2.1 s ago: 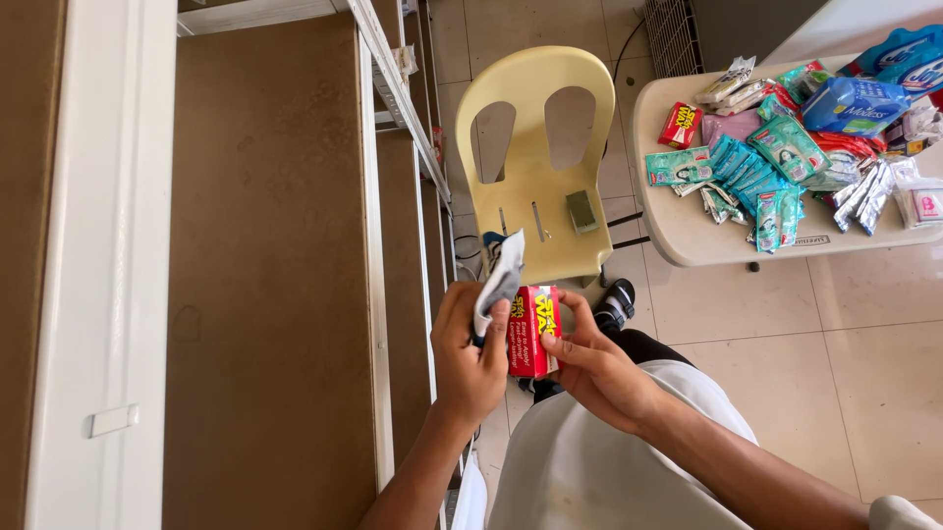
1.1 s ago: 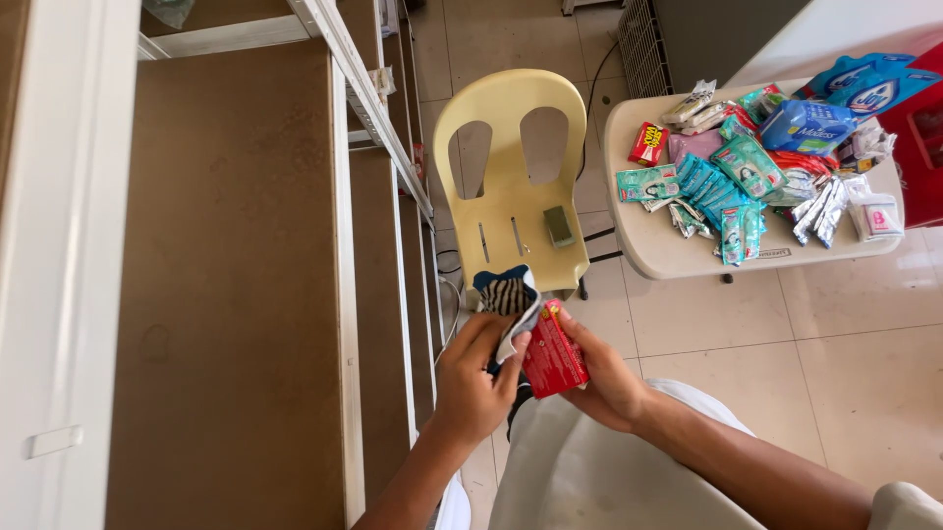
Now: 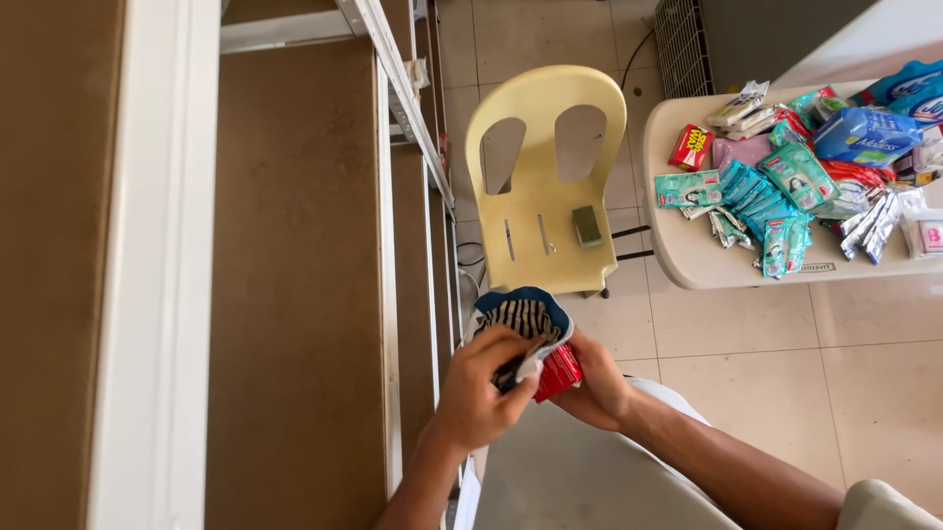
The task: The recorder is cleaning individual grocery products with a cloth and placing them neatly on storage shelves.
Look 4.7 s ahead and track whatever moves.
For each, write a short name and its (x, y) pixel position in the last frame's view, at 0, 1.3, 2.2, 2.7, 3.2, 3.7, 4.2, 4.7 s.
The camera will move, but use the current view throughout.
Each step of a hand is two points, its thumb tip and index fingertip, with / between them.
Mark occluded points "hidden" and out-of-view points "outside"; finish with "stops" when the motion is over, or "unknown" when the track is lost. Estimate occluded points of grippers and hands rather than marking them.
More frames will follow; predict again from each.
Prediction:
red Star Wax box: (556, 370) (597, 385) (578, 382) (560, 356) (571, 366) (567, 376) (580, 393) (584, 371)
grey, blue and striped cleaning cloth: (523, 324) (567, 342) (543, 332) (488, 303) (546, 315) (537, 317) (553, 332) (546, 333)
left hand: (533, 371)/(538, 349) (574, 393)/(589, 374) (558, 379)/(568, 354) (491, 314)/(493, 313) (562, 365)/(567, 341) (553, 363)/(562, 337) (569, 386)/(575, 356) (568, 375)/(566, 357)
right hand: (556, 331)/(525, 338) (595, 313)/(558, 300) (570, 325)/(550, 351) (588, 320)/(545, 320) (577, 325)/(561, 299) (580, 325)/(547, 321) (584, 323)/(547, 326) (582, 327)/(546, 350)

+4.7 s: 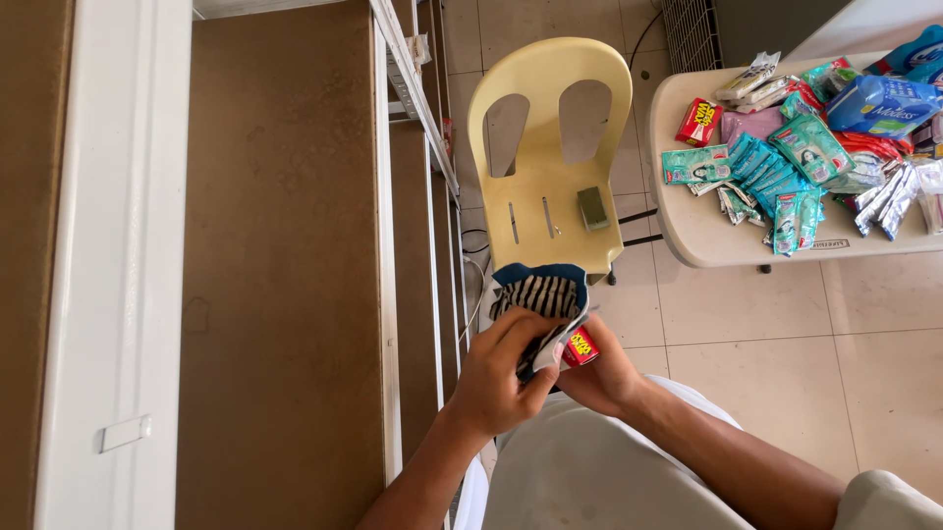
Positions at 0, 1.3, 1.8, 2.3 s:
red Star Wax box: (579, 347) (566, 272) (564, 285) outside
grey, blue and striped cleaning cloth: (539, 305) (559, 318) (621, 346) hidden
left hand: (560, 347)/(559, 330) (566, 382)/(585, 348) (591, 387)/(602, 354) (91, 529)/outside
right hand: (578, 304)/(542, 326) (598, 276)/(553, 284) (598, 268)/(501, 183) outside

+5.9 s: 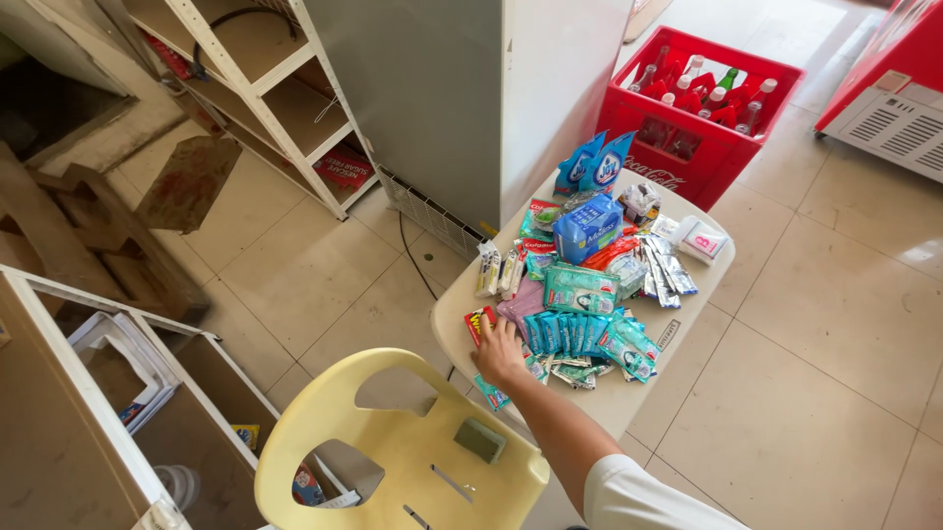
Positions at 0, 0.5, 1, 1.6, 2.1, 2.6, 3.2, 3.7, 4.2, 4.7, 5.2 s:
red Star Wax box: (480, 325) (477, 336) outside outside outside outside outside outside outside outside outside
right hand: (475, 354)/(486, 318) (469, 359)/(476, 310) outside/(456, 527) outside outside outside outside outside outside outside outside

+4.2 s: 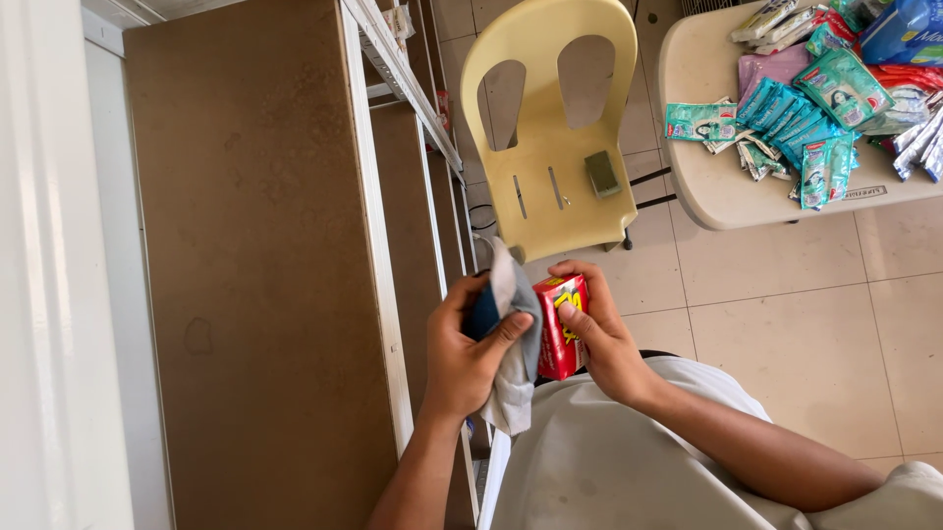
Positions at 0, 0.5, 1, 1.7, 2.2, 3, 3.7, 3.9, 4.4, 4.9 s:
red Star Wax box: (561, 325) (560, 328) (563, 335) (568, 330) (561, 311) (559, 303) (561, 332) (558, 308) (560, 330) (570, 290)
grey, blue and striped cleaning cloth: (505, 327) (503, 314) (516, 303) (533, 308) (561, 332) (564, 339) (517, 296) (584, 344) (519, 292) (570, 339)
left hand: (539, 320)/(510, 286) (530, 304)/(513, 294) (540, 316)/(530, 301) (541, 319)/(536, 309) (553, 343)/(558, 334) (542, 338)/(562, 341) (514, 309)/(520, 300) (567, 353)/(584, 350) (515, 303)/(524, 294) (543, 361)/(570, 340)
right hand: (568, 304)/(559, 268) (565, 300)/(550, 271) (561, 297)/(541, 276) (567, 289)/(548, 275) (572, 279)/(551, 266) (570, 279)/(554, 264) (558, 293)/(539, 280) (567, 285)/(546, 271) (562, 295)/(541, 279) (587, 283)/(564, 237)

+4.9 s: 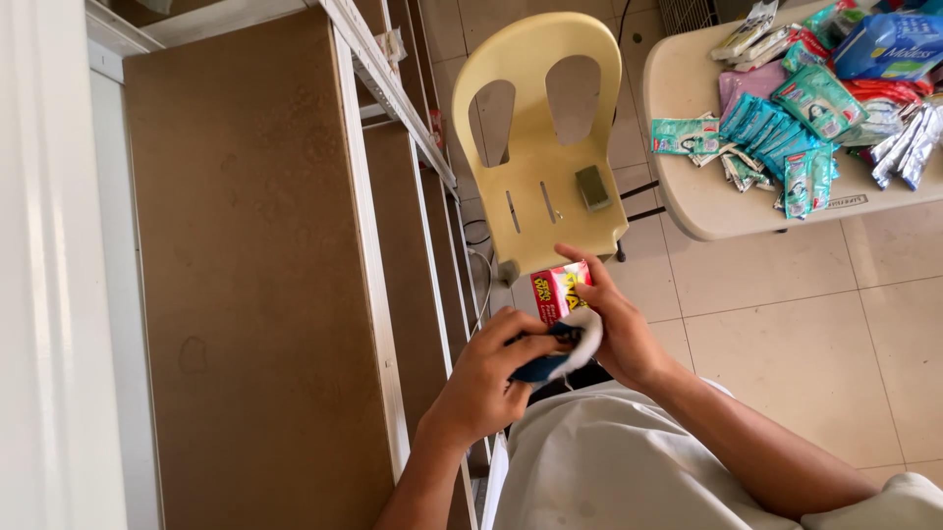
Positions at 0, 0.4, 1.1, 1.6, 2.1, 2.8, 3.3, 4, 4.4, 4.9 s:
red Star Wax box: (564, 299) (558, 321) (569, 335) (572, 331) (563, 342) (549, 340) (557, 337) (546, 301) (545, 301) (562, 338)
grey, blue and striped cleaning cloth: (564, 347) (490, 308) (539, 313) (546, 314) (537, 310) (517, 293) (532, 296) (584, 336) (582, 329) (568, 318)
left hand: (538, 370)/(564, 349) (511, 310)/(492, 284) (551, 333)/(546, 315) (553, 333)/(553, 316) (541, 328)/(543, 309) (525, 315)/(520, 290) (538, 313)/(540, 298) (567, 343)/(585, 339) (567, 339)/(586, 331) (552, 329)/(570, 322)
right hand: (580, 292)/(557, 247) (566, 309)/(533, 266) (577, 293)/(529, 270) (579, 275)/(531, 274) (574, 291)/(526, 287) (570, 313)/(525, 286) (579, 301)/(538, 295) (578, 282)/(528, 263) (574, 291)/(530, 274) (581, 293)/(531, 280)

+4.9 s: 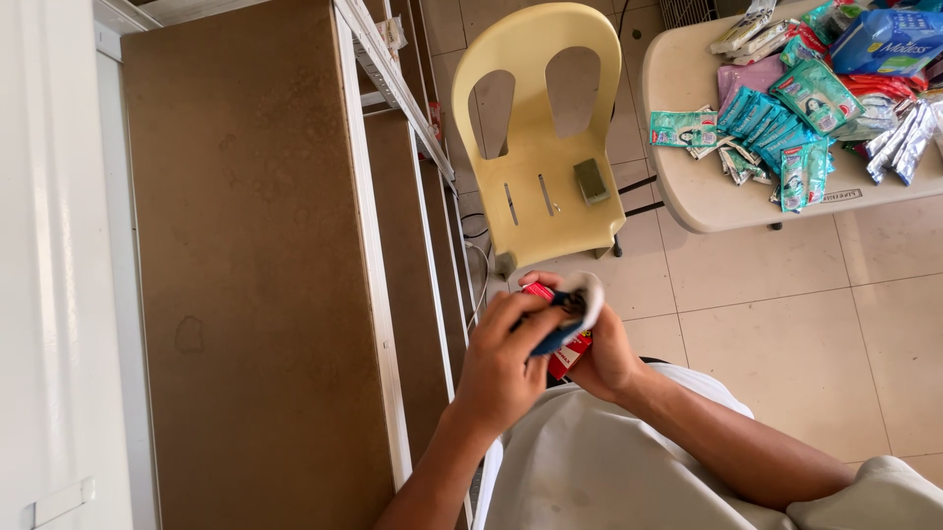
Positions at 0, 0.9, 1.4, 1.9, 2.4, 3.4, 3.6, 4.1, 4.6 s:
red Star Wax box: (560, 336) (550, 333) (535, 306) (558, 334) (541, 331) (549, 333) (557, 333) (560, 338) (553, 335)
grey, blue and striped cleaning cloth: (567, 314) (513, 290) (600, 337) (537, 293) (484, 279) (508, 282) (542, 299) (527, 308) (511, 305)
left hand: (551, 324)/(569, 317) (504, 305)/(516, 290) (571, 346)/(600, 341) (525, 309)/(540, 297) (494, 285)/(487, 274) (508, 300)/(510, 281) (542, 318)/(546, 301) (546, 318)/(534, 302) (526, 302)/(514, 289)
right hand: (580, 290)/(529, 278) (571, 289)/(530, 278) (566, 283)/(511, 268) (572, 278)/(522, 279) (560, 303)/(511, 278) (547, 298)/(526, 288) (553, 294)/(539, 287) (555, 296)/(536, 282) (546, 294)/(526, 285)

